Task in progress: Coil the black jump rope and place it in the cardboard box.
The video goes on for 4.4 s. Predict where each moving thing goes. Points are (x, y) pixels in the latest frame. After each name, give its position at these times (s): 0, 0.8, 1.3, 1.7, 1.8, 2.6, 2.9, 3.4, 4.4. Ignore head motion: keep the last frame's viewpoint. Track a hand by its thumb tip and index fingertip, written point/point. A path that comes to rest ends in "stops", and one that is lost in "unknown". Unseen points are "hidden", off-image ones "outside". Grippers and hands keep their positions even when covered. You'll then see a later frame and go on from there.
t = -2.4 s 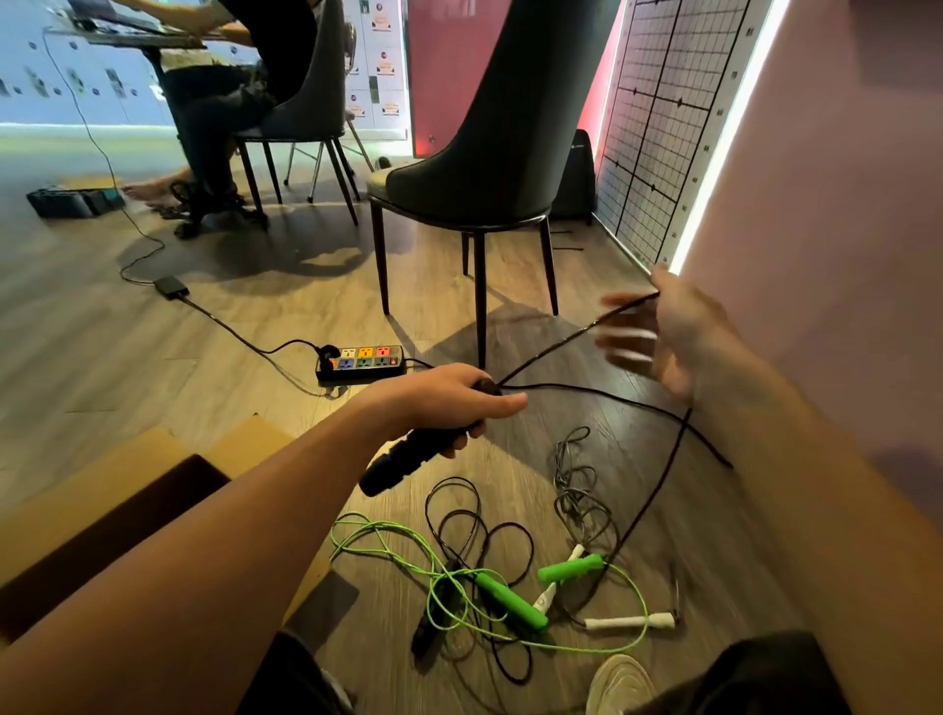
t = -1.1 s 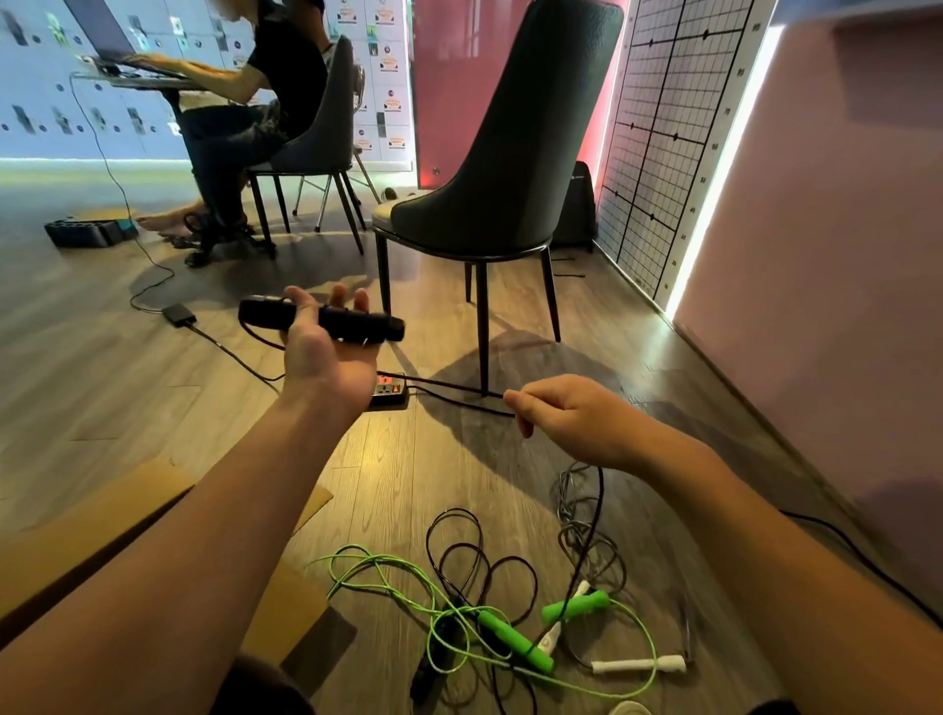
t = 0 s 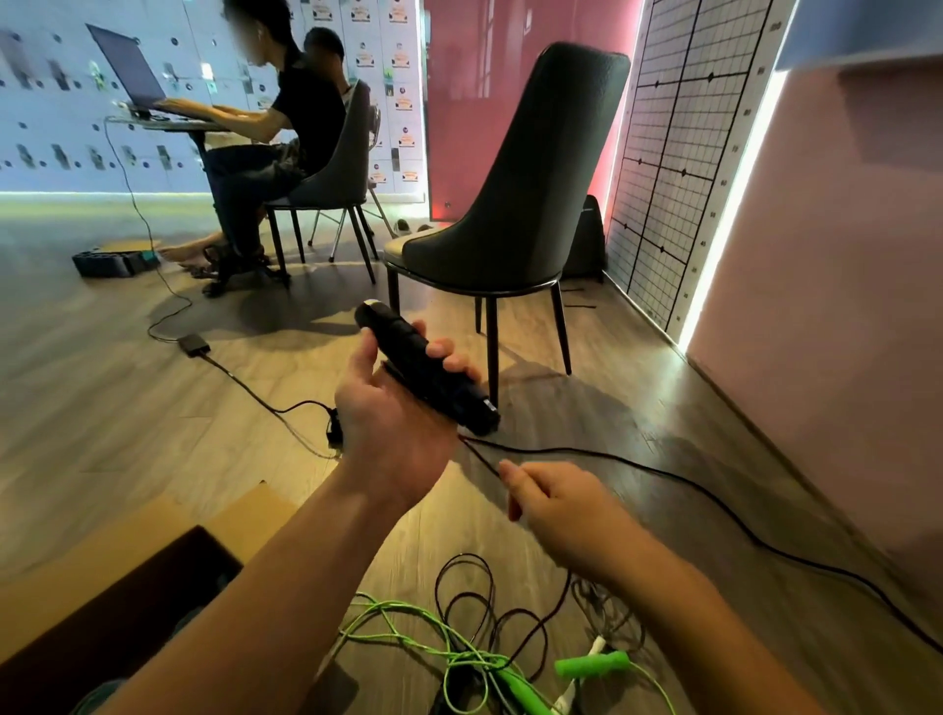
black jump rope: (427, 372) (492, 487) (419, 382) (310, 379) (316, 387) (468, 384) (356, 382) (491, 486) (296, 385)
left hand: (380, 325)/(432, 331) (513, 432)/(513, 505) (386, 348)/(418, 343) (264, 355)/(311, 349) (271, 347)/(325, 354) (440, 340)/(486, 349) (327, 357)/(366, 362) (503, 425)/(513, 506) (250, 351)/(304, 359)
right hand: (498, 457)/(510, 515) (554, 366)/(567, 396) (484, 446)/(504, 505) (495, 468)/(540, 512) (500, 457)/(551, 495) (539, 439)/(549, 500) (529, 477)/(540, 521) (557, 398)/(547, 407) (522, 480)/(538, 514)

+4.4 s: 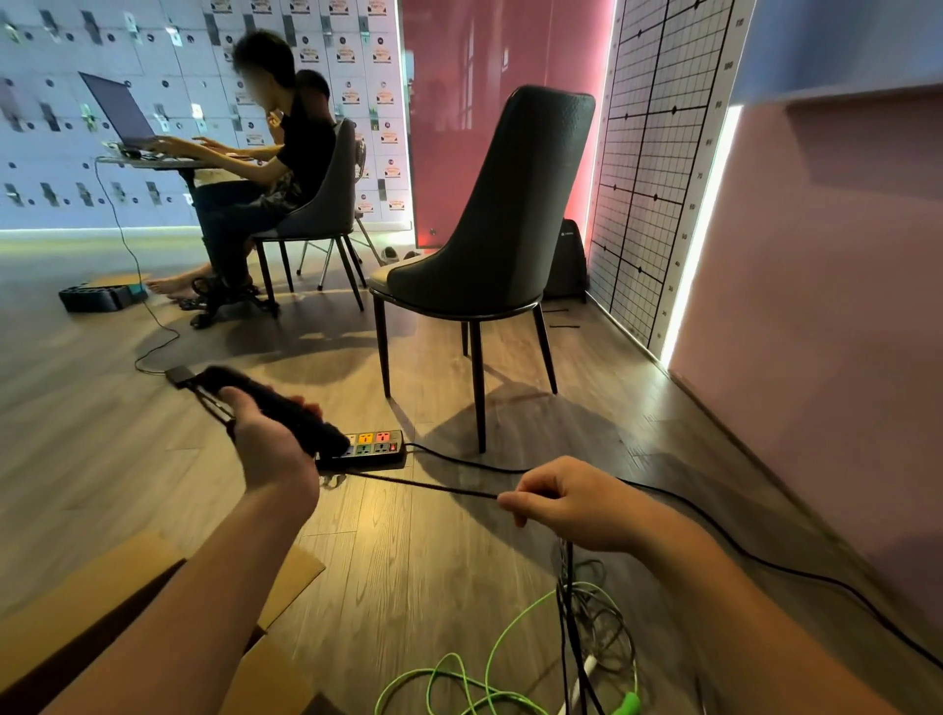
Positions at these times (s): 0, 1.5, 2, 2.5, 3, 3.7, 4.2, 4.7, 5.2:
black jump rope: (280, 413) (286, 419) (401, 493) (434, 508) (400, 486) (402, 448) (384, 435) (376, 444) (357, 389)
left hand: (236, 382)/(288, 387) (234, 391)/(280, 395) (434, 483)/(416, 507) (479, 509)/(465, 521) (436, 428)/(432, 478) (403, 391)/(425, 436) (371, 388)/(397, 408) (364, 385)/(400, 428) (305, 358)/(354, 355)
right hand: (496, 496)/(514, 528) (499, 513)/(480, 517) (528, 467)/(509, 475) (514, 444)/(495, 441) (529, 427)/(510, 429) (520, 429)/(511, 433) (519, 415)/(519, 430) (541, 392)/(537, 411) (508, 436)/(541, 474)

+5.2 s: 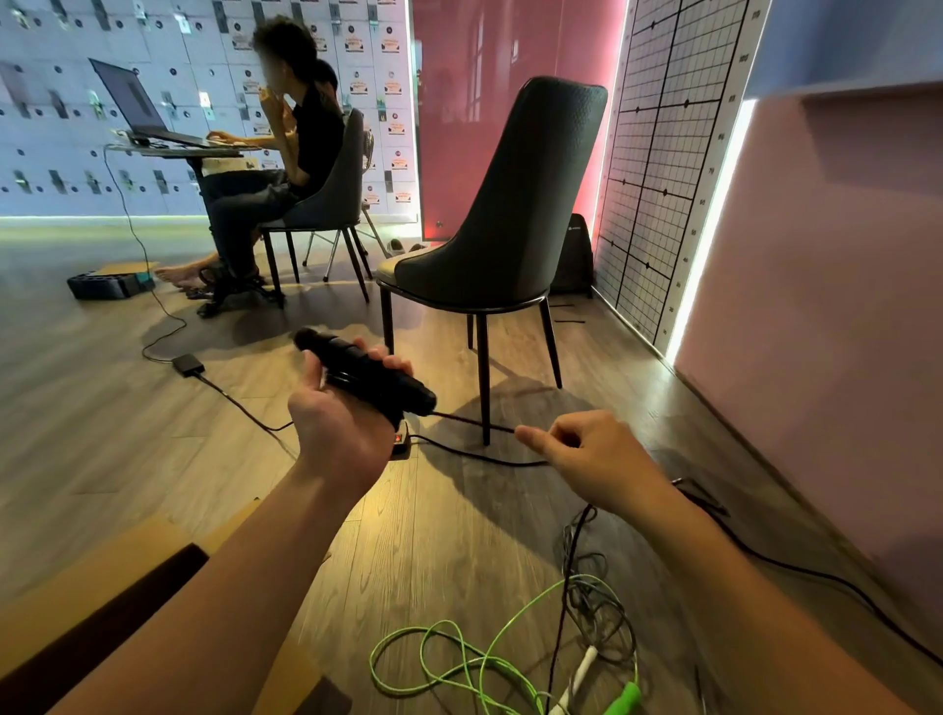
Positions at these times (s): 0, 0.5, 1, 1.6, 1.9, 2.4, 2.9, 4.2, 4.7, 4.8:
black jump rope: (368, 377) (417, 397) (436, 486) (373, 437) (366, 437) (351, 441) (333, 447) (442, 492) (511, 479) (487, 430)
left hand: (318, 346)/(366, 343) (437, 393)/(431, 439) (463, 421)/(459, 504) (359, 378)/(394, 422) (338, 379)/(380, 416) (323, 389)/(366, 421) (303, 402)/(350, 429) (456, 434)/(456, 497) (498, 379)/(529, 477) (446, 351)/(511, 413)
right hand: (518, 426)/(550, 465) (479, 452)/(499, 456) (552, 441)/(550, 425) (586, 411)/(576, 427) (606, 393)/(599, 419) (609, 402)/(609, 422) (649, 388)/(671, 443) (634, 371)/(609, 400) (654, 397)/(633, 421) (627, 402)/(611, 434)

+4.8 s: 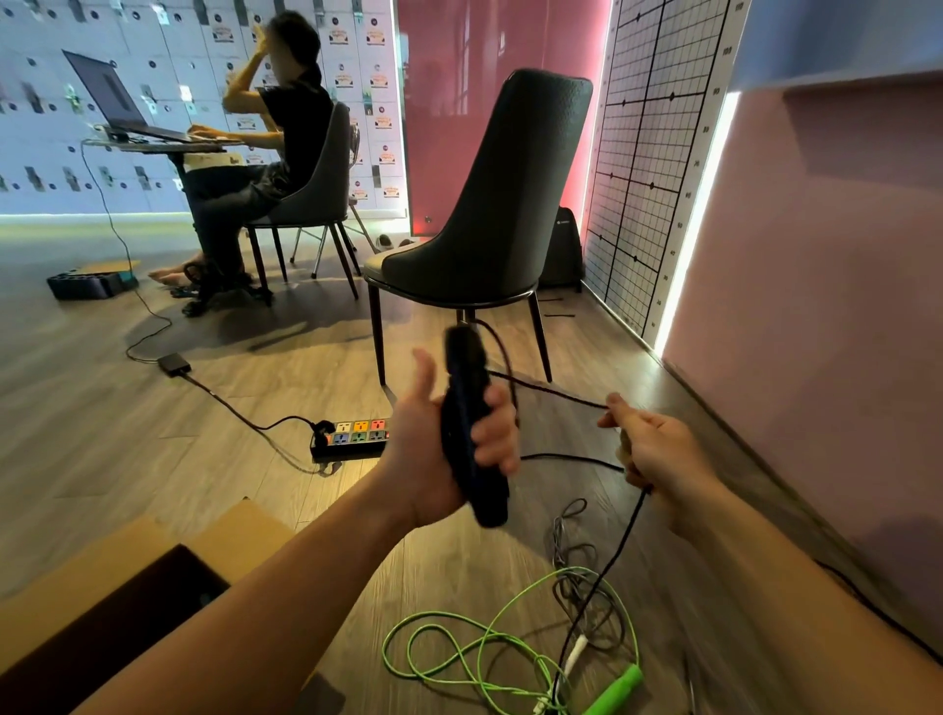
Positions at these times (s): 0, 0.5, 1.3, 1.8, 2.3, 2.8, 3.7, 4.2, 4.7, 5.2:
black jump rope: (471, 425) (315, 395) (449, 463) (365, 396) (444, 522) (440, 416) (446, 481) (421, 447) (387, 470) (298, 445)
left hand: (429, 346)/(493, 407) (282, 368)/(326, 373) (445, 384)/(476, 460) (339, 365)/(375, 368) (473, 463)/(463, 534) (400, 358)/(457, 378) (435, 409)/(453, 497) (387, 356)/(401, 387) (287, 356)/(289, 372) (279, 396)/(284, 411)
right hand: (610, 394)/(596, 426) (530, 529)/(543, 557) (524, 422)/(536, 470) (484, 500)/(522, 535) (501, 453)/(509, 474) (492, 467)/(509, 503) (481, 508)/(467, 464) (480, 480)/(472, 494) (448, 505)/(429, 537) (337, 427)/(308, 437)

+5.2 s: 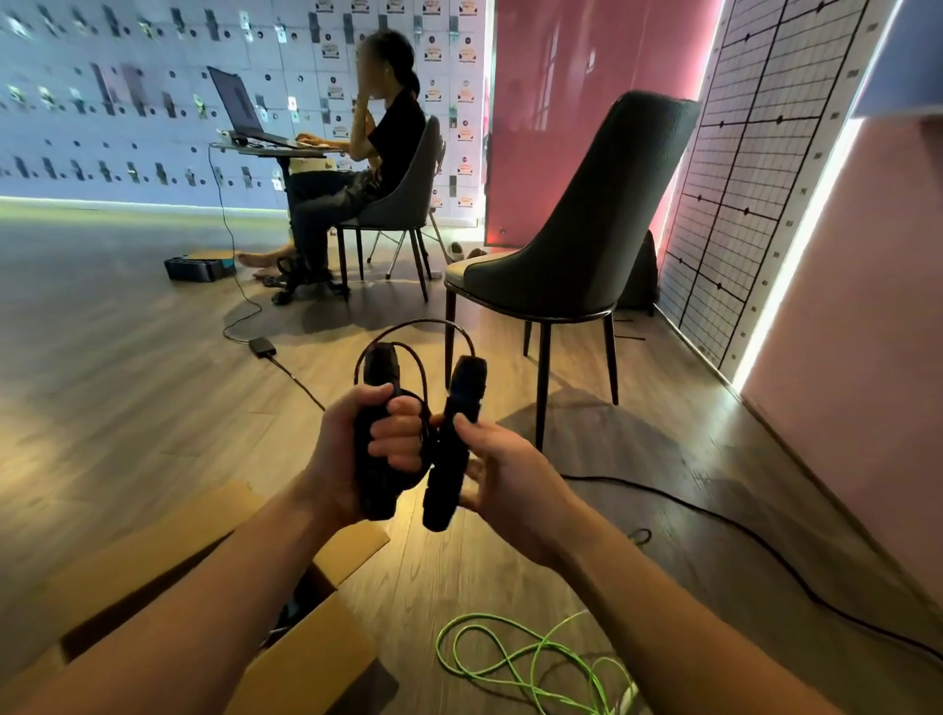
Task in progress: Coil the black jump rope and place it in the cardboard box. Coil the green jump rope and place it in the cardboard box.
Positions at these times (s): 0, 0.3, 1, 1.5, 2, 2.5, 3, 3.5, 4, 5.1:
black jump rope: (420, 435) (370, 443) (281, 502) (247, 602) (274, 637) (269, 638) hidden hidden hidden hidden
green jump rope: (530, 663) (530, 663) (530, 663) (530, 663) (530, 663) (530, 663) (530, 663) (570, 655) (574, 635) (648, 527)
left hand: (407, 388)/(411, 402) (380, 413)/(377, 432) (294, 473)/(290, 503) (242, 569)/(217, 596) (277, 636)/(232, 630) (271, 638)/(216, 629) (350, 573)/(332, 584) (507, 654)/(492, 653) (554, 674)/(545, 665) (637, 504)/(624, 527)
right hand: (458, 423)/(427, 429) (406, 414)/(375, 421) (308, 476)/(278, 484) (262, 576)/(252, 588) (277, 614)/(282, 619) (285, 607)/(291, 597) (408, 597)/(420, 615) (537, 686)/(538, 675) (549, 654)/(556, 672) (709, 442)/(697, 475)

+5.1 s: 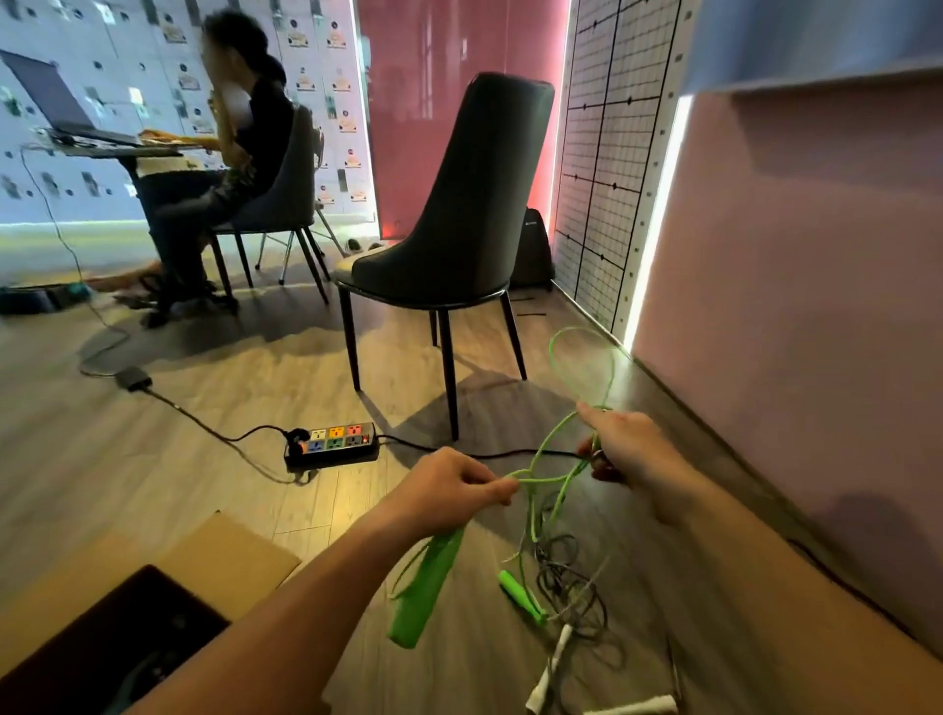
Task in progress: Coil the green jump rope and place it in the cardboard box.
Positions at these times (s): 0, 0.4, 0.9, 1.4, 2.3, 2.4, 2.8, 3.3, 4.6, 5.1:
green jump rope: (523, 494) (480, 548) (474, 521) (531, 512) (531, 532) (525, 514) (497, 498) (480, 498) (473, 466) (479, 448)
left hand: (518, 473)/(511, 498) (513, 450)/(504, 478) (494, 439)/(497, 468) (441, 396)/(446, 418) (411, 412)/(433, 432) (442, 411)/(465, 445) (450, 404)/(465, 421) (450, 409)/(464, 416) (405, 388)/(420, 410) (385, 389)/(406, 399)
right hand: (578, 402)/(572, 434) (491, 426)/(496, 468) (490, 465)/(494, 453) (623, 464)/(606, 438) (505, 431)/(500, 451) (501, 422)/(495, 441) (523, 404)/(506, 438) (502, 442)/(512, 434) (523, 422)/(516, 410) (638, 419)/(634, 433)

